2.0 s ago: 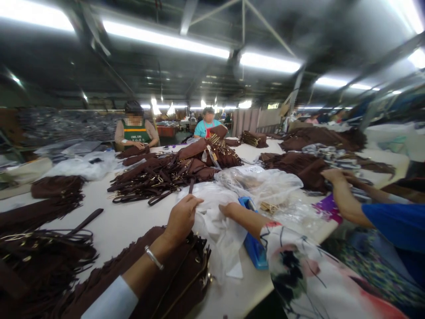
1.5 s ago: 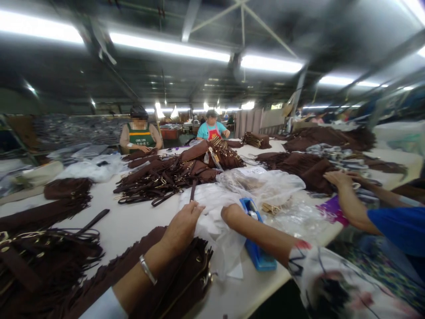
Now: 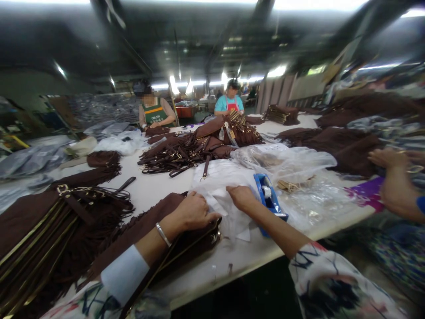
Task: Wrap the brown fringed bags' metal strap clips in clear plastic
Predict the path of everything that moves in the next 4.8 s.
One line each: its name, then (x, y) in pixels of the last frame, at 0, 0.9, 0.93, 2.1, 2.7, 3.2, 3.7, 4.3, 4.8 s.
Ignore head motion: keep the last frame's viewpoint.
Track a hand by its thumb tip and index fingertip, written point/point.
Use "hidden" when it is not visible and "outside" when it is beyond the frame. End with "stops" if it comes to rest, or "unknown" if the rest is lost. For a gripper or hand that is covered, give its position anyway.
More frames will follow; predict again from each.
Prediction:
brown fringed bag with wrist strap: (143, 232) (143, 232) (143, 232) (143, 232) (143, 232) (101, 277) (58, 316) outside (62, 313)
small clear plastic sleeve: (221, 202) (212, 210) (212, 210) (198, 272) outside outside outside outside outside
left hand: (216, 214)/(205, 217) (216, 238)/(218, 233) (217, 238)/(218, 233) (200, 313)/(202, 283) outside outside outside outside outside
right hand: (228, 199)/(229, 194) (224, 217)/(224, 219) (225, 217)/(224, 219) (209, 252)/(216, 260) outside outside/(127, 318) outside outside outside

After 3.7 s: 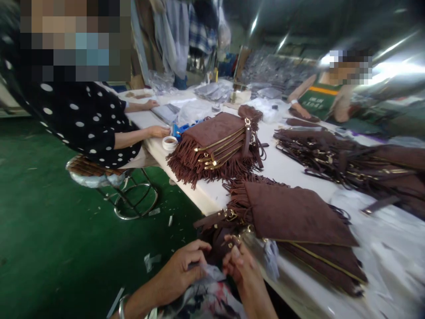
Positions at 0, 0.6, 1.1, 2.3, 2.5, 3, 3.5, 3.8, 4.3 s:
small clear plastic sleeve: (210, 272) (182, 280) (181, 279) (217, 267) (229, 259) (241, 243) (238, 253) (238, 252) (244, 248)
left hand: (211, 270)/(209, 277) (189, 275)/(184, 279) (190, 279)/(185, 280) (218, 256)/(219, 270) (233, 242)/(236, 249) (245, 231)/(246, 233) (239, 238)/(238, 240) (241, 235)/(236, 240) (242, 248)/(243, 249)
right hand: (233, 246)/(227, 240) (229, 249)/(226, 246) (231, 247)/(229, 245) (248, 237)/(243, 237) (251, 238)/(244, 235) (251, 244)/(244, 239) (253, 238)/(243, 236) (253, 249)/(247, 242) (250, 253)/(245, 251)

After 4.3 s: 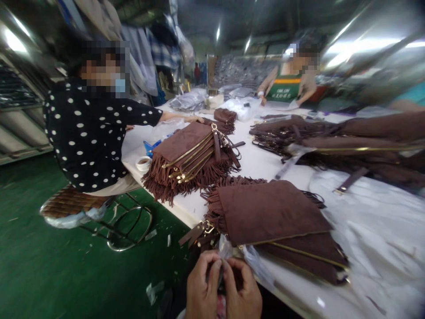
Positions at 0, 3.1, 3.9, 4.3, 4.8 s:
small clear plastic sleeve: (222, 261) (211, 284) (205, 284) (207, 279) (208, 276)
left hand: (218, 263)/(221, 263) (220, 259)/(218, 259) (216, 263)/(217, 258) (218, 254)/(216, 259) (211, 249)/(213, 258)
right hand: (227, 265)/(227, 263) (252, 282)/(246, 283) (228, 261)/(217, 262) (228, 256)/(217, 244) (222, 257)/(225, 252)

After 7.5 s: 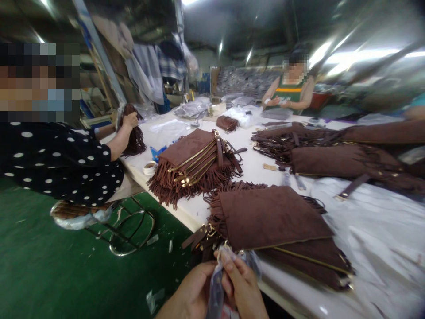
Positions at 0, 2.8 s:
left hand: (227, 267)/(225, 265) (224, 239)/(223, 237)
right hand: (224, 256)/(215, 261) outside

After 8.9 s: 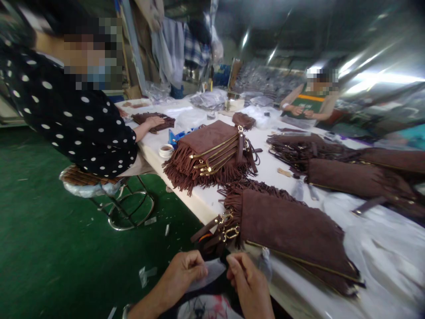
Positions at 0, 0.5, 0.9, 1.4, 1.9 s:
small clear plastic sleeve: (209, 272) (211, 259) (202, 277) (178, 284) (168, 286)
left hand: (211, 269)/(203, 274) (213, 257)/(210, 263) (203, 275)/(199, 282) (176, 284)/(174, 294) (168, 284)/(166, 294)
right hand: (231, 258)/(229, 266) (232, 247)/(231, 239) (223, 248)/(220, 251) (206, 255)/(205, 252) (211, 253)/(208, 248)

